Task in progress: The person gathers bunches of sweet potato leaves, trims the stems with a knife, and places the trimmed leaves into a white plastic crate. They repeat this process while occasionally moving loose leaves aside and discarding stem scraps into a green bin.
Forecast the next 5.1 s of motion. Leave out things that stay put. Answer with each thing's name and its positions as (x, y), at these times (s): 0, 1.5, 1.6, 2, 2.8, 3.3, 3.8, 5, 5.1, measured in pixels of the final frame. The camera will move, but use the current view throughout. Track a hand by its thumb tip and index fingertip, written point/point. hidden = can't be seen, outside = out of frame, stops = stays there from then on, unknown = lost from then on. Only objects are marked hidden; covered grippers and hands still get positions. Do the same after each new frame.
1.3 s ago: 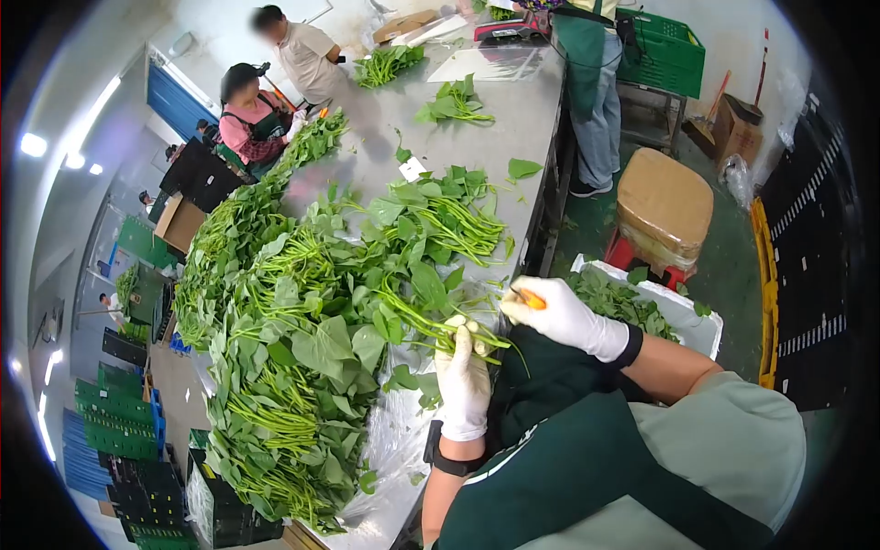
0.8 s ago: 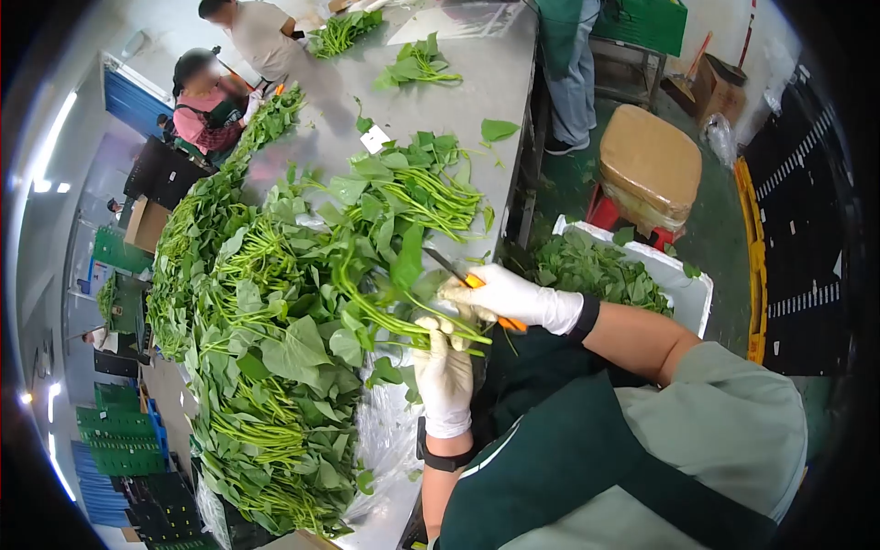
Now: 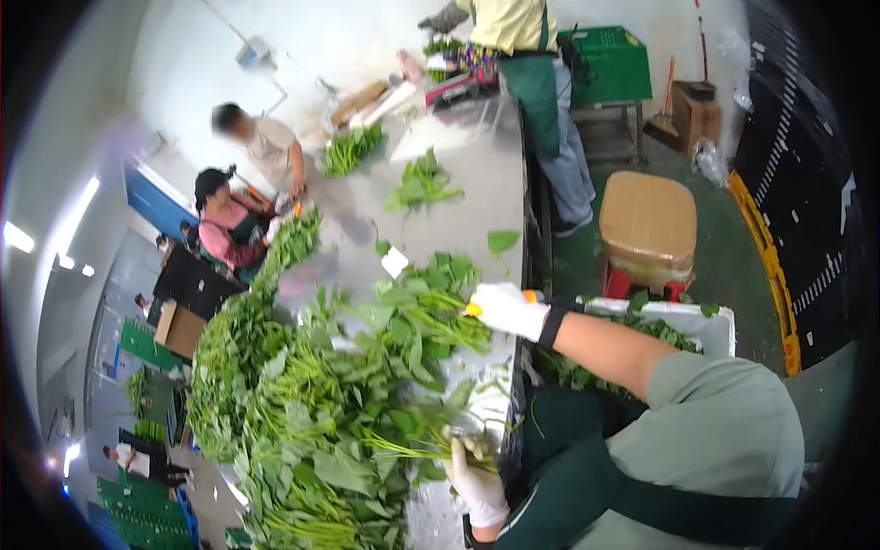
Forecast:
orange-handled utility knife: (476, 309) (539, 395) (532, 393) (521, 396) (492, 322) (496, 289) (510, 361) (482, 311) (485, 294)
bunch of sweet potato leaves: (399, 443) (434, 423) (435, 423) (415, 435) (417, 442) (420, 438) (416, 431) (409, 454) (410, 455)
left hand: (457, 441)/(455, 430) (487, 399)/(478, 395) (490, 400)/(481, 398) (492, 414)/(480, 409) (469, 432)/(467, 421) (472, 434)/(473, 423) (458, 414)/(457, 401) (460, 444)/(452, 432) (461, 444)/(453, 432)
right hand: (477, 310)/(482, 310) (541, 397)/(533, 384) (535, 400)/(527, 387) (507, 412)/(507, 394) (487, 332)/(491, 324) (479, 303)/(478, 304) (498, 378)/(496, 372) (480, 317)/(483, 309) (481, 303)/(488, 301)

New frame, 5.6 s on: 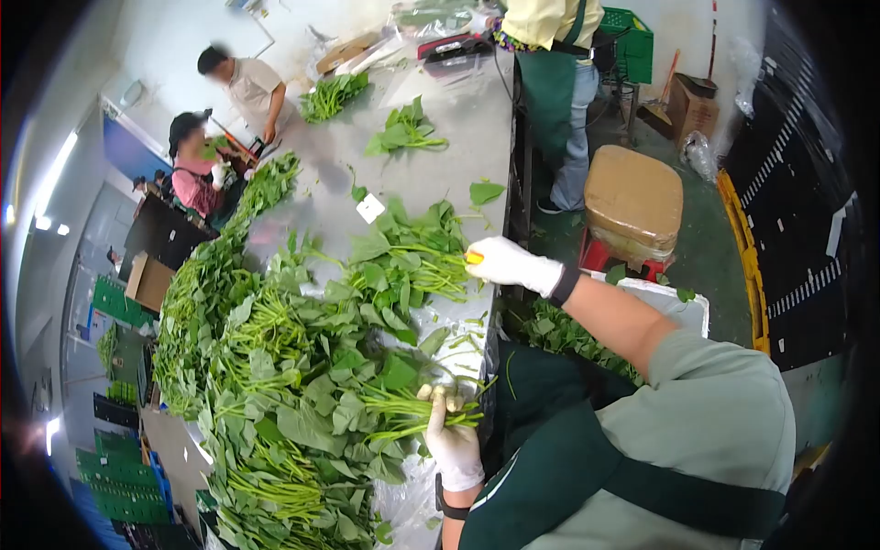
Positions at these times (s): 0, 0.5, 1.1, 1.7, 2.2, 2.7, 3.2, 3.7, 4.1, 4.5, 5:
orange-handled utility knife: (474, 257) (488, 298) (487, 364) (461, 328) (497, 328) (484, 352) (507, 356) (467, 335) (452, 359) (454, 351) (475, 344)
bunch of sweet potato leaves: (385, 406) (380, 399) (382, 375) (388, 364) (384, 360) (389, 365) (387, 375) (375, 387) (382, 388) (379, 382) (379, 389)
left hand: (441, 396)/(429, 389) (431, 389)/(427, 378) (445, 365)/(431, 356) (442, 367)/(438, 356) (434, 365)/(431, 353) (454, 368)/(436, 356) (449, 368)/(429, 361) (453, 381)/(432, 370) (455, 383)/(437, 372) (444, 384)/(440, 370) (430, 383)/(440, 370)
right hand: (465, 267)/(472, 266) (461, 312)/(459, 308) (477, 378)/(469, 361) (442, 337)/(442, 332) (480, 345)/(481, 336) (479, 362)/(488, 351) (507, 364)/(501, 353) (463, 347)/(451, 328) (442, 373)/(441, 358) (439, 370)/(441, 360) (454, 346)/(454, 350)

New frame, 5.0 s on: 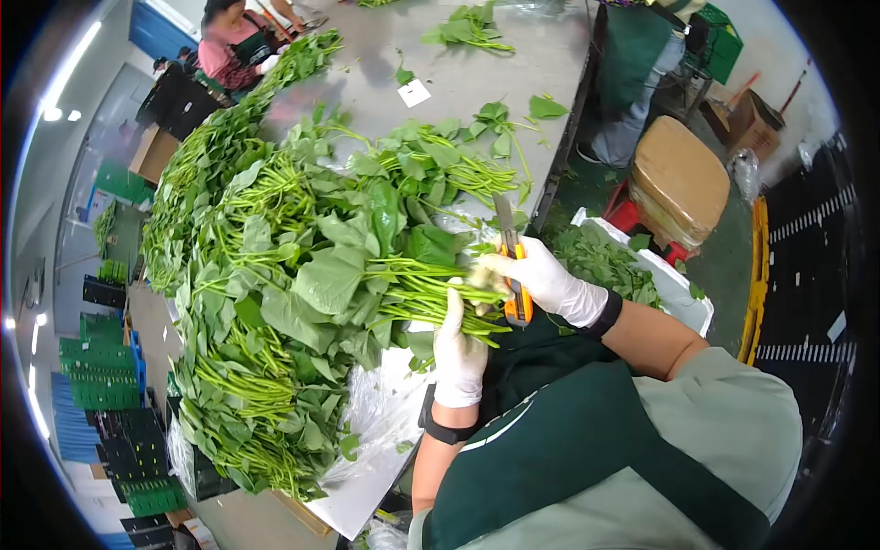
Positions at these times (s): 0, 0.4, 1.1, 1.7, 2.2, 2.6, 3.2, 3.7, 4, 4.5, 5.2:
orange-handled utility knife: (512, 258) (488, 260) (544, 256) (539, 202) (516, 143) (534, 209) (524, 281) (523, 285) (562, 252) (562, 265) (502, 176)
left hand: (448, 290)/(462, 278) (442, 299)/(445, 284) (452, 289)/(450, 275) (456, 302)/(451, 285) (441, 306)/(450, 298) (449, 291)/(447, 272) (477, 297)/(465, 283) (492, 297)/(481, 287) (466, 292)/(460, 287) (475, 297)/(469, 295) (456, 293)/(462, 291)
right hand: (488, 254)/(485, 259) (482, 272)/(475, 251) (529, 266)/(524, 250) (537, 217)/(539, 207) (510, 150)/(511, 153) (505, 227)/(499, 223) (501, 302)/(499, 291) (501, 299)/(502, 282) (543, 257)/(544, 257) (555, 276)/(554, 267) (491, 191)/(493, 186)

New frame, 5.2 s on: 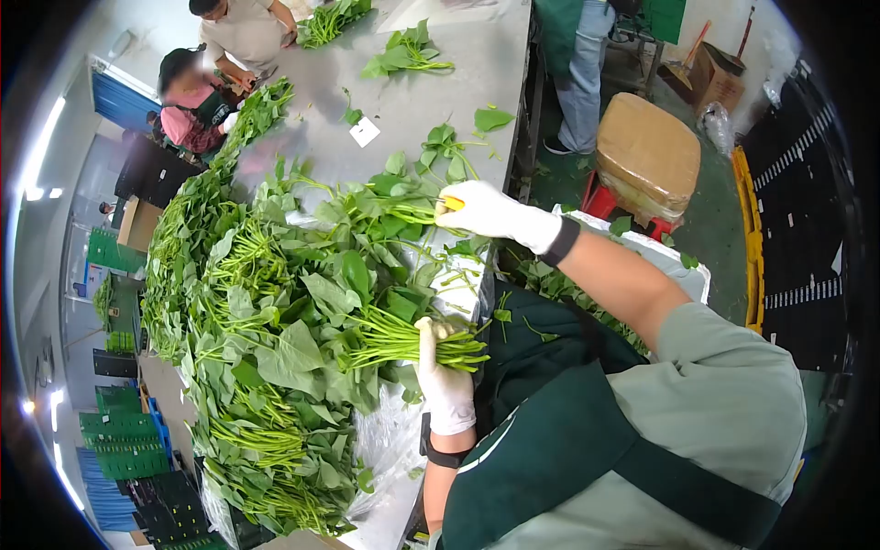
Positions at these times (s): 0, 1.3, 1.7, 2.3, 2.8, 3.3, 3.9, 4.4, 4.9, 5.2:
orange-handled utility knife: (452, 203) (484, 292) (499, 307) (495, 319) (455, 240) (411, 200) (491, 306) (504, 289) (544, 277) (500, 311)
bunch of sweet potato leaves: (357, 335) (351, 343) (363, 348) (364, 353) (342, 371) (344, 372) (362, 356) (375, 344) (359, 358) (375, 351)
left hand: (426, 328)/(431, 324) (421, 325)/(422, 315) (434, 326)/(429, 320) (432, 333)/(427, 322) (409, 348)/(408, 344) (407, 347)/(402, 339) (408, 325)/(416, 317) (440, 323)/(440, 315) (428, 331)/(423, 322) (452, 327)/(445, 321)
right hand: (444, 220)/(445, 215) (474, 307)/(463, 298) (505, 310)/(497, 298) (477, 334)/(483, 317) (448, 252)/(458, 246) (392, 217)/(399, 218) (482, 315)/(474, 298) (486, 306)/(484, 285) (533, 291)/(534, 276) (482, 328)/(481, 309)

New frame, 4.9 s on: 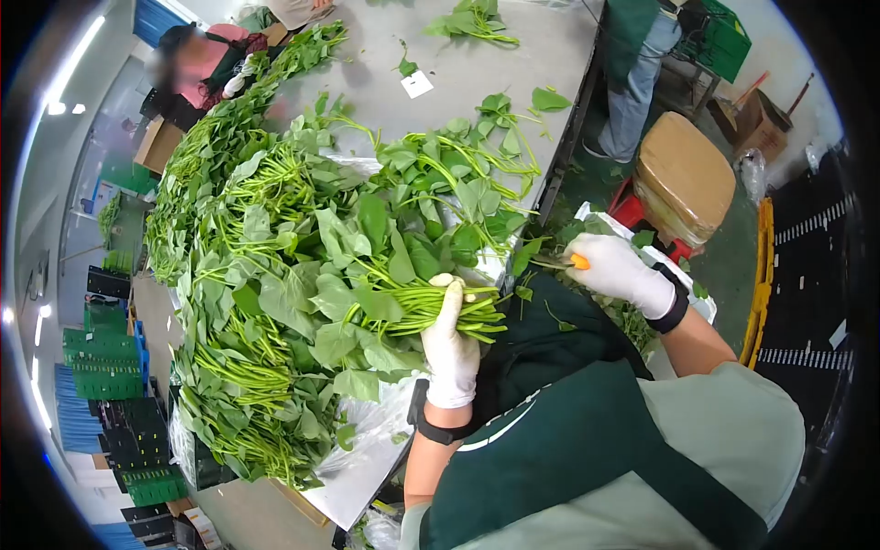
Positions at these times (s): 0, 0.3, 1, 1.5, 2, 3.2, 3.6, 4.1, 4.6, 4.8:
orange-handled utility knife: (576, 261) (533, 282) (492, 238) (537, 202) (520, 270) (529, 287) (522, 206) (488, 157) (473, 172) (480, 143)
bunch of sweet potato leaves: (377, 302) (394, 298) (365, 329) (365, 321) (371, 303) (375, 323) (364, 322) stops
left hand: (456, 287)/(452, 277) (481, 288)/(475, 281) (436, 312)/(441, 314) (441, 305)/(444, 304) (439, 289)/(445, 276) (467, 301)/(462, 294) (448, 303)/(449, 296) (441, 304)/(438, 293) (443, 307)/(441, 297) (439, 310)/(437, 300)
right hand: (563, 272)/(566, 259) (512, 296)/(513, 277) (482, 243)/(495, 233) (510, 219)/(513, 216) (500, 280)/(497, 263) (504, 297)/(509, 287) (503, 221)/(517, 218) (479, 173)/(484, 170) (470, 195)/(471, 181) (468, 169)/(469, 156)

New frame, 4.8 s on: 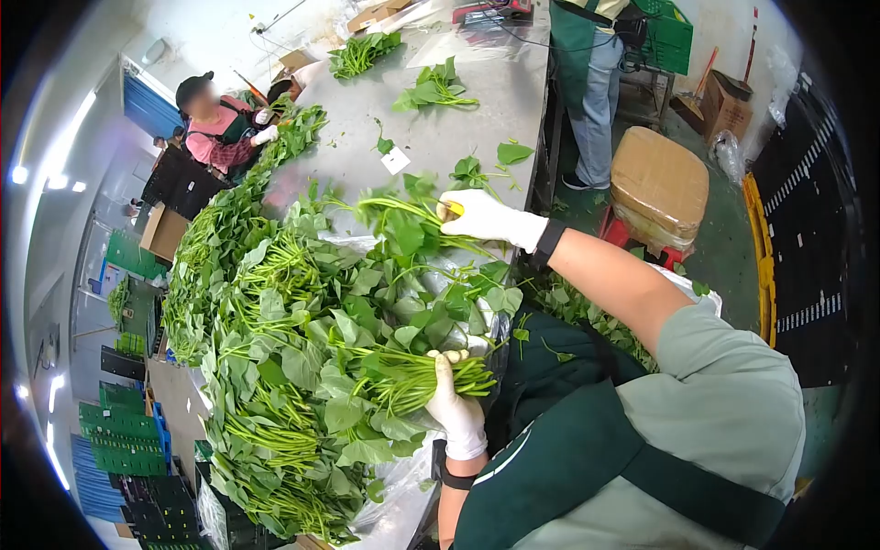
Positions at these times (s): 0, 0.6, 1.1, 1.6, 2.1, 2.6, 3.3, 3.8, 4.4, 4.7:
orange-handled utility knife: (454, 209) (461, 317) (449, 292) (487, 294) (538, 288) (503, 335) (476, 248) (483, 327) (536, 278) (504, 340)
bunch of sweet potato leaves: (371, 378) (365, 355) (371, 354) (353, 376) (360, 370) (386, 361) (355, 386) (383, 357) (366, 370) (384, 357)
left hand: (440, 360)/(437, 352) (423, 337)/(421, 325) (420, 347)/(424, 335) (400, 356)/(403, 338) (423, 362)/(424, 351) (452, 367)/(444, 354) (418, 376)/(412, 363) (449, 353)/(439, 340) (415, 354)/(426, 350) (441, 348)/(445, 344)
right hand: (447, 234)/(447, 222) (456, 319)/(435, 312) (439, 312)/(430, 293) (477, 301)/(467, 287) (516, 298)/(514, 295) (480, 350)/(488, 342) (468, 270)/(468, 262) (470, 343)/(470, 334) (524, 287)/(525, 277) (505, 347)/(494, 332)

